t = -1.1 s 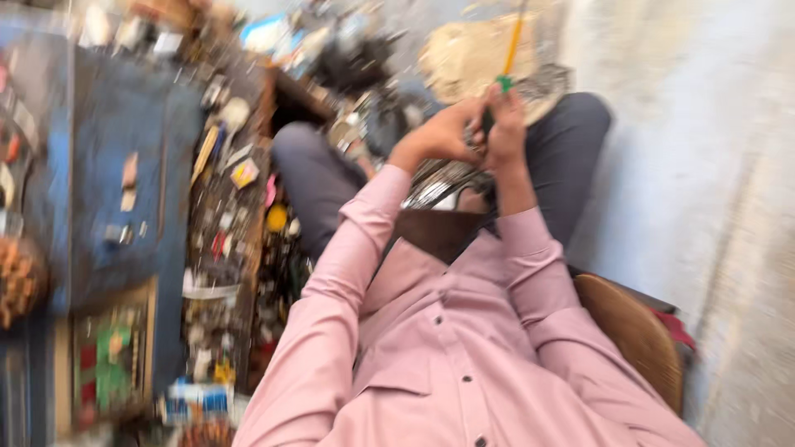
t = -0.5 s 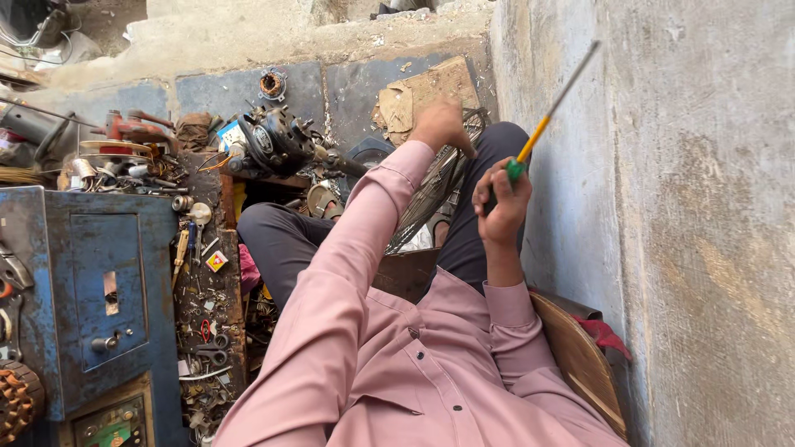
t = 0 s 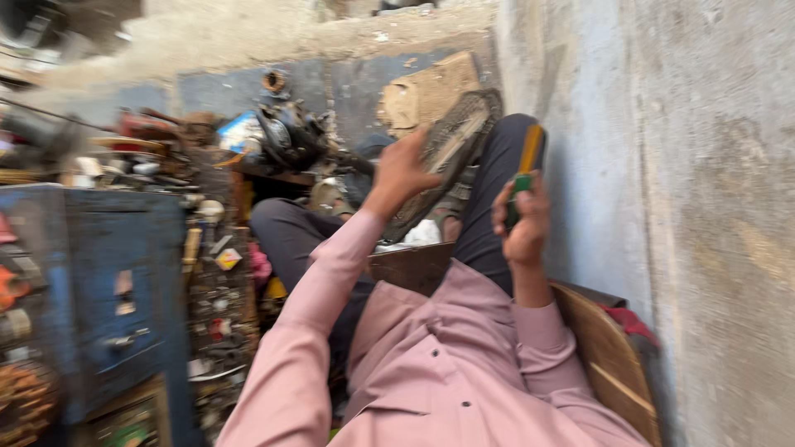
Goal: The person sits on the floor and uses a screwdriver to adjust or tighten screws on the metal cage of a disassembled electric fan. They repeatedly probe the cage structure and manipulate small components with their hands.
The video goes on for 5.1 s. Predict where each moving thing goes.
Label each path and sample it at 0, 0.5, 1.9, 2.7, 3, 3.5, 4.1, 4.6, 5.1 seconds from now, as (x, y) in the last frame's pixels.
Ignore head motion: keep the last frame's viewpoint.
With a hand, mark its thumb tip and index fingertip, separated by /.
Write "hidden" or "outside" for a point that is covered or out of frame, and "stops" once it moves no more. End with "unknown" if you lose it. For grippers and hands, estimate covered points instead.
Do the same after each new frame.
green and yellow screwdriver: (532, 144) (459, 221) (440, 226) (448, 222) (446, 221) (448, 219) stops
wire fan cage: (447, 155) (436, 166) (425, 174) (429, 170) stops
left hand: (437, 178)/(424, 136) (416, 208)/(391, 170) (405, 203)/(394, 187) (395, 186)/(399, 183) (395, 187)/(400, 184) (397, 187)/(402, 184) stops
right hand: (521, 194)/(512, 190) (482, 255)/(481, 238) (468, 247)/(464, 238) (475, 238)/(473, 243) (477, 240)/(472, 249) (483, 238)/(483, 228) (479, 246)/(494, 221) (489, 244)/(496, 220) (488, 240)/(493, 221)

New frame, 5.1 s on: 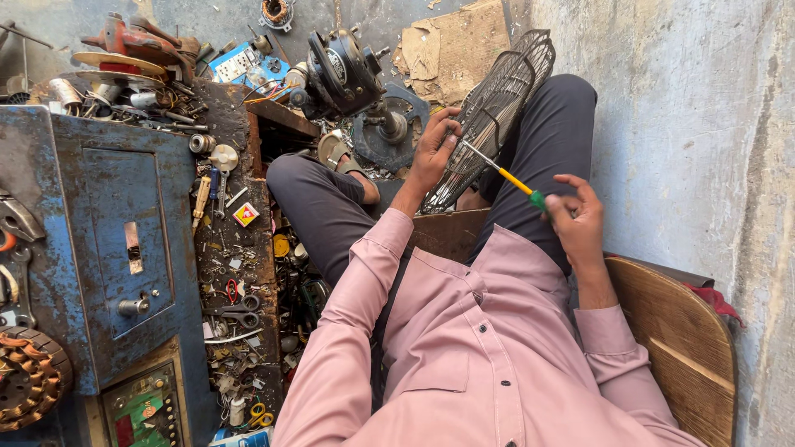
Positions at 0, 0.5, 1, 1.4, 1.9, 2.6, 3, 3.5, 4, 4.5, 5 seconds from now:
green and yellow screwdriver: (509, 178) (510, 177) (508, 179) (509, 179) (510, 181) (507, 181) (507, 178) (506, 175) (509, 183) (487, 121) (431, 127)
right hand: (548, 199)/(554, 179) (543, 203)/(553, 180) (550, 195)/(551, 177) (550, 195)/(548, 180) (543, 202)/(551, 181) (544, 198)/(543, 188) (546, 195)/(540, 190) (539, 195)/(546, 181) (533, 212)/(540, 197) (478, 161)/(483, 151) (462, 150)/(468, 140)

